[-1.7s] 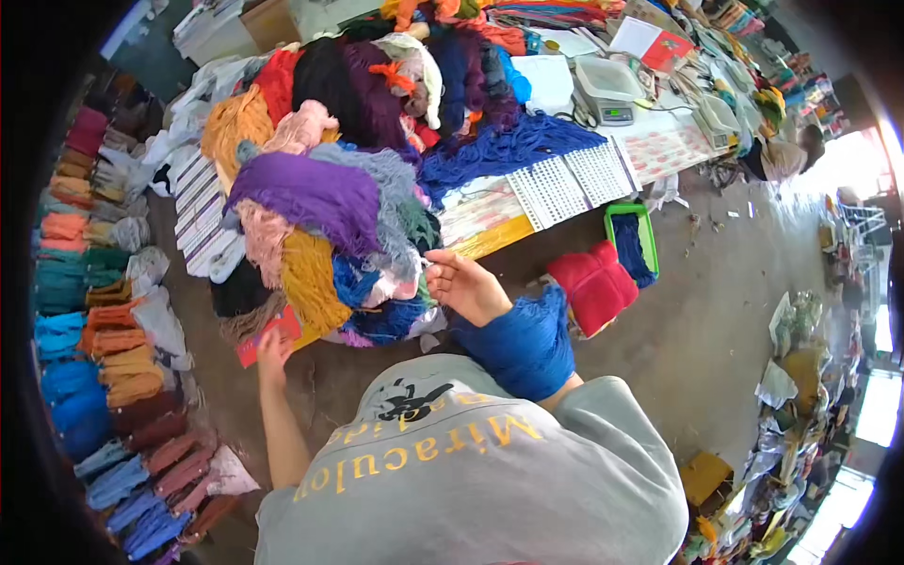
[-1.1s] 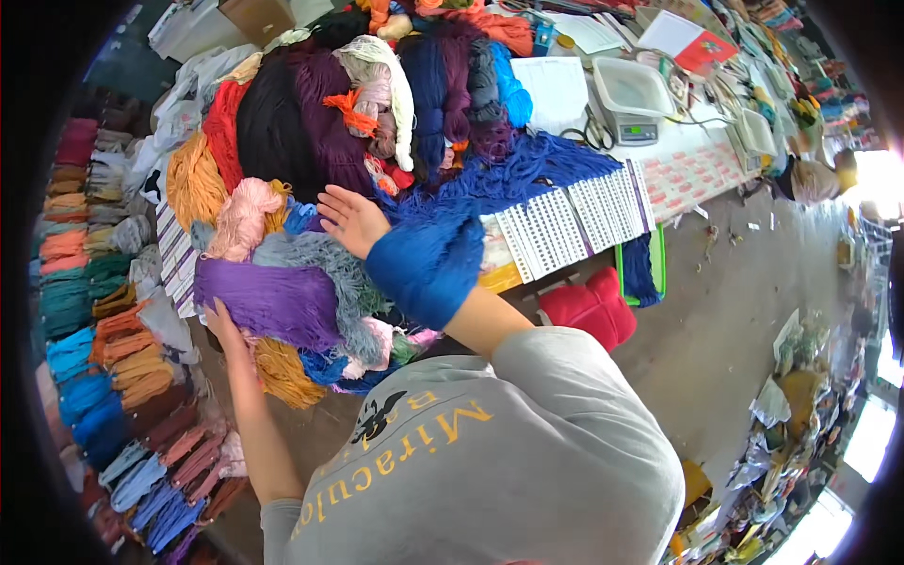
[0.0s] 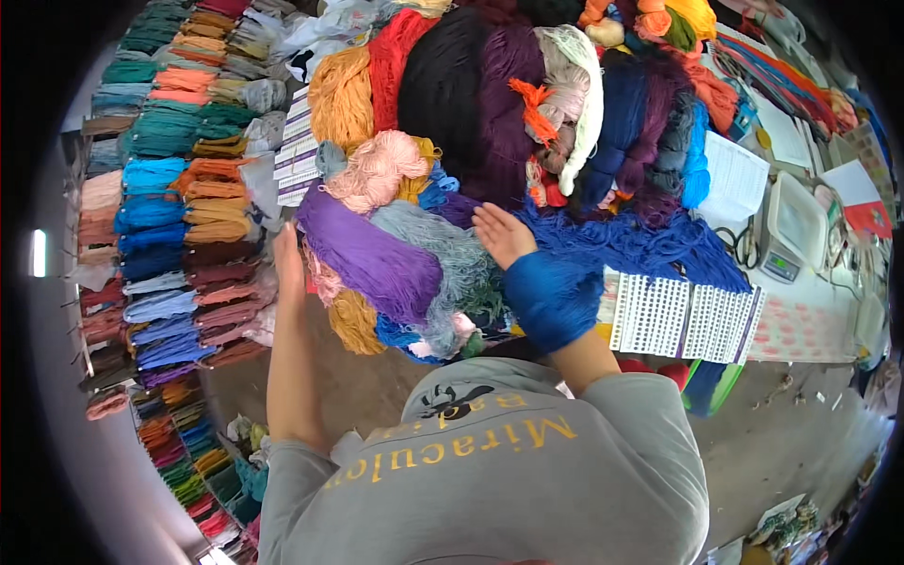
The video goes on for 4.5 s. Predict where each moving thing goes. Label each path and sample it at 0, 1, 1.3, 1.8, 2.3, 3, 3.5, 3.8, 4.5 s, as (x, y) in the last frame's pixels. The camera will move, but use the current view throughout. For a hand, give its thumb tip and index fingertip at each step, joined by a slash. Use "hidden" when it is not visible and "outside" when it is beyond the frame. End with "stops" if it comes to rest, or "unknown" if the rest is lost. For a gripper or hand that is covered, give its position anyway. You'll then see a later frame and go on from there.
purple yarn skein: (370, 258) (393, 313) (400, 295) stops
dark blue yarn skein: (552, 297) (531, 297) (519, 290) (515, 273) (518, 248) (512, 284) (535, 285) (530, 275) (497, 225)
peach-pink yarn skein: (377, 169) (399, 222) (396, 211) (393, 222) (406, 205) (407, 224) (395, 248) (384, 263) (397, 219)
mustard yellow yarn skein: (353, 319) (402, 184) (401, 175) (400, 236) (391, 242) (406, 234) (367, 285) (364, 315) (403, 284)
light blue yarn skeins: (441, 184) (441, 184) (441, 184) (441, 184) (421, 200) (440, 183) (413, 201) (406, 207) (408, 181)
left hand: (287, 226)/(301, 226) (340, 242)/(333, 231) (351, 204)/(340, 184) (417, 204)/(415, 204) (391, 205)/(386, 212) (423, 200)/(420, 187) (367, 225)/(358, 215) (348, 243)/(339, 241) (394, 225)/(418, 195)
right hand: (500, 211)/(485, 204) (462, 208)/(459, 201) (442, 213)/(449, 193) (415, 261)/(401, 235) (447, 196)/(456, 183) (412, 273)/(416, 238) (470, 248)/(466, 229) (464, 246)/(460, 234) (416, 220)/(407, 204)

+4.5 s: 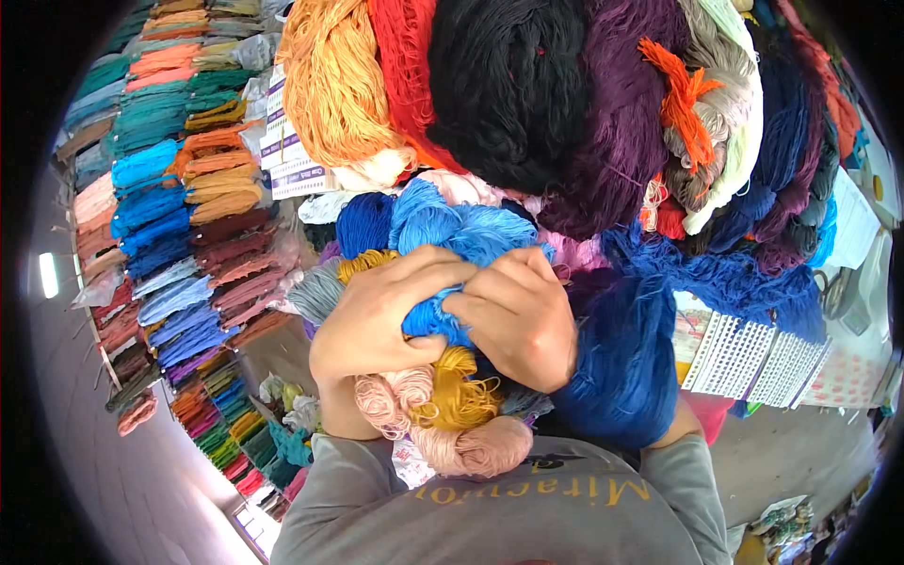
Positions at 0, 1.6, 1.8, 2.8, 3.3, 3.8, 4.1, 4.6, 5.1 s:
dark blue yarn skein: (621, 360) (511, 271) (526, 283) (589, 270) (606, 282) (574, 333) (584, 315) stops
peach-pink yarn skein: (459, 441) (421, 518) (422, 516) (421, 321) (429, 326) (423, 321) (400, 300) (408, 240) (459, 280)
mustard yellow yarn skein: (455, 391) (446, 497) (445, 499) (402, 247) (415, 252) (436, 292) (430, 356) (555, 561) outside
light blue yarn skeins: (452, 247) (339, 375) (363, 366) (479, 214) (495, 228) (489, 238) (483, 239) (469, 180) (478, 235)
left hand: (435, 328)/(474, 273) (320, 453)/(320, 459) (335, 450)/(325, 447) (405, 188)/(423, 163) (403, 195)/(418, 172) (392, 209)/(406, 180) (413, 185)/(429, 157) (395, 135)/(411, 117) (284, 248)/(293, 210)
right hand: (473, 324)/(457, 303) (409, 303)/(395, 271) (413, 334)/(402, 318) (499, 322)/(494, 298) (509, 324)/(513, 291) (562, 311)/(557, 298) (632, 404)/(629, 396) (632, 441)/(630, 436) (677, 444)/(676, 438)

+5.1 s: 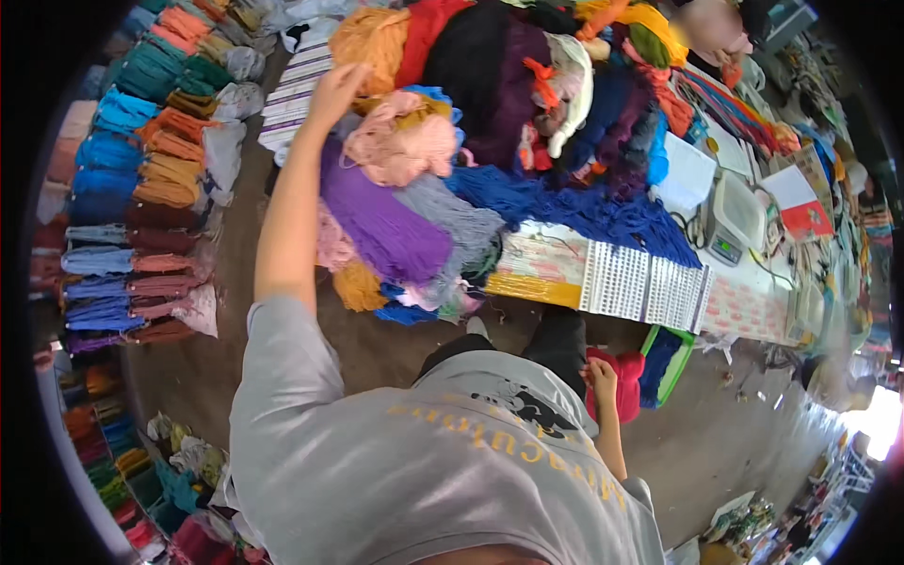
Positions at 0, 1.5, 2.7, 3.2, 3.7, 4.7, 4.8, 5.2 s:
purple yarn skein: (381, 226) (381, 226) (353, 164) (306, 192) (280, 213) (778, 397) (777, 396) (794, 353)
left hand: (352, 73)/(351, 73) (546, 280)/(547, 259) (415, 105)/(389, 92) (272, 172)/(259, 180) unknown
right hand: (591, 358)/(587, 356) (716, 299)/(724, 293) (714, 291)/(722, 286) (706, 277)/(714, 271) (718, 290)/(725, 284) (772, 390)/(776, 372) (800, 369)/(805, 356) (795, 375)/(810, 373)

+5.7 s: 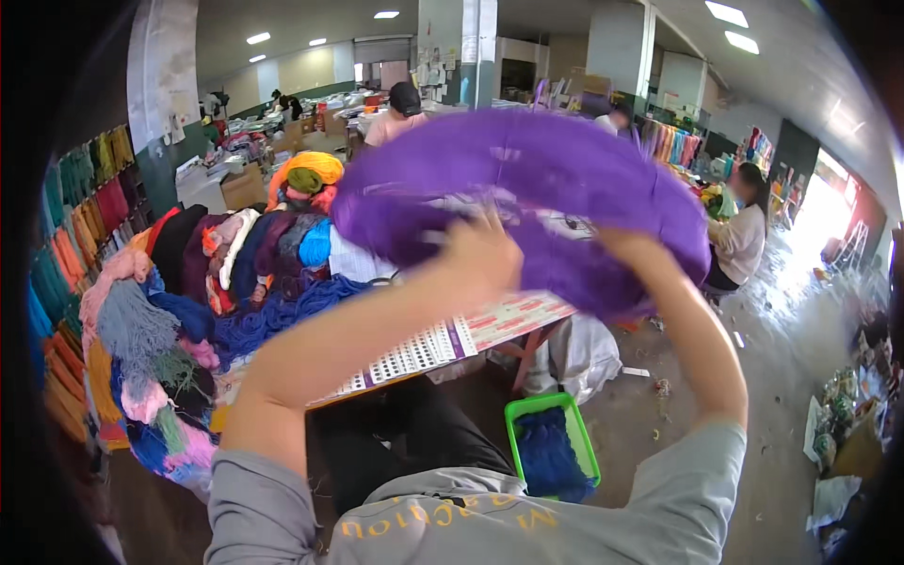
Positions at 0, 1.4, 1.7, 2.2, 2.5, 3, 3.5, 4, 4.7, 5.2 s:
purple yarn skein: (523, 169) (534, 351) (541, 357) (505, 400) (456, 433) (452, 423) (419, 423) (430, 415) (437, 414) (452, 413)
black-handled scissors: (394, 274) (394, 274) (394, 274) (394, 274) (394, 274) (397, 266) (456, 327) (451, 430) (455, 426) (483, 424)
left hand: (495, 231)/(486, 213) (474, 344)/(471, 341) (471, 389)/(467, 379) (491, 424)/(484, 441) (463, 424)/(462, 446) (448, 416)/(452, 437) (385, 399)/(405, 425) (415, 419)/(418, 446) (426, 434)/(414, 449) (463, 435)/(445, 449)
right hand: (596, 205)/(597, 173) (604, 319)/(556, 292) (605, 311)/(570, 295) (544, 359)/(535, 372) (427, 297)/(430, 294) (399, 276)/(408, 273) (453, 346)/(452, 351) (461, 445)/(458, 452) (468, 444)/(471, 448) (486, 448)/(490, 446)

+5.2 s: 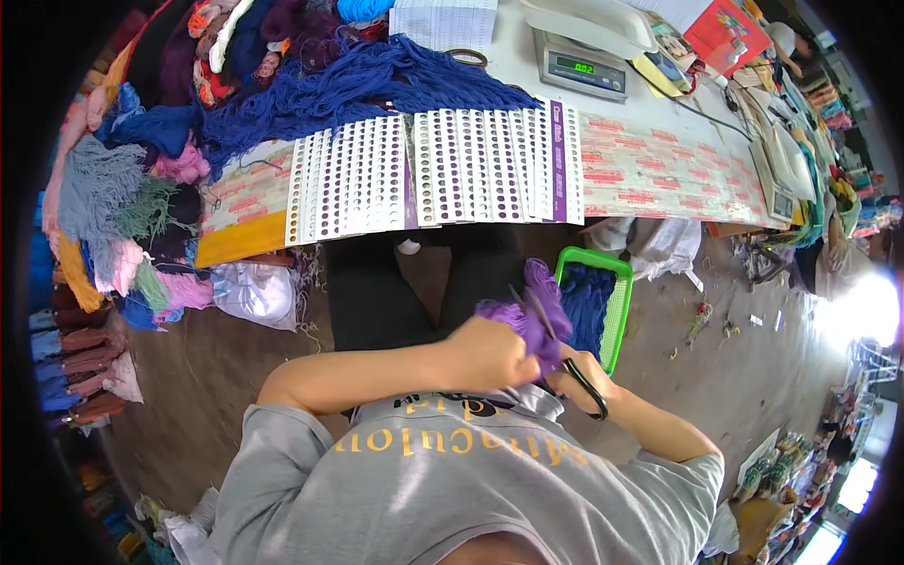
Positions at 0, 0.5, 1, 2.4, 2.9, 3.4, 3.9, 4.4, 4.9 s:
purple yarn skein: (528, 318) (495, 364) (359, 310) (387, 317) (370, 323) (373, 313) (351, 301) (379, 295) (386, 312)
black-handled scissors: (559, 350) (617, 333) (581, 323) (612, 327) (509, 351) (534, 332) (411, 342) (405, 328) (508, 87)
left hand: (531, 363)/(499, 361) (478, 387)/(473, 396) (115, 387)/(111, 377) (168, 329)/(181, 323) (161, 334)/(173, 332) (184, 325)/(196, 323) (218, 289)/(235, 282) (259, 280)/(280, 279) (238, 329)/(246, 333)
right hand: (547, 377)/(550, 371) (601, 344)/(598, 335) (579, 332)/(584, 322) (604, 324)/(603, 324) (525, 352)/(521, 346) (527, 347)/(524, 336) (424, 353)/(420, 337) (415, 350)/(409, 336) (518, 107)/(530, 91)

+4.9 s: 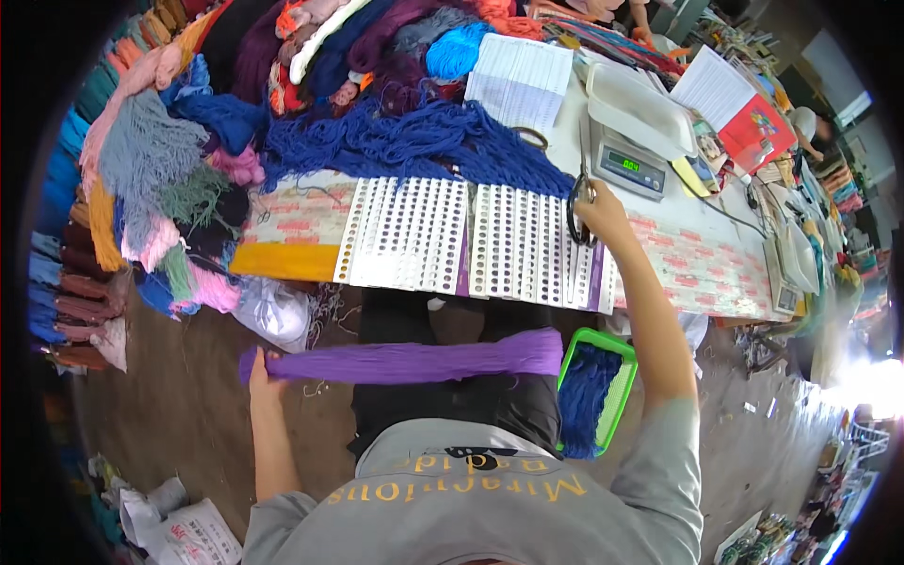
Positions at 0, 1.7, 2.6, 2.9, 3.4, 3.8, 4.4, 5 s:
purple yarn skein: (410, 363) (466, 345) (466, 345) (466, 345) (466, 345) (466, 345) (451, 358) (460, 374)
black-handled scissors: (582, 191) (567, 147) (571, 155) stops
printed paper sheet: (518, 85) (535, 86) (538, 82) (530, 84) (534, 77) (530, 97) stops
left hand: (262, 341)/(269, 348) (524, 116)/(526, 89) (499, 65)/(486, 43) (483, 71)/(475, 49) (500, 68)/(493, 40) (493, 138)/(502, 136) (384, 380)/(377, 338) (375, 366)/(376, 352)
right hand: (578, 203)/(590, 189) (572, 143)/(578, 139) (547, 123)/(550, 106) (544, 121)/(539, 101) (543, 120)/(540, 96) (528, 188)/(525, 166) (515, 378)/(524, 331) (517, 389)/(519, 408)

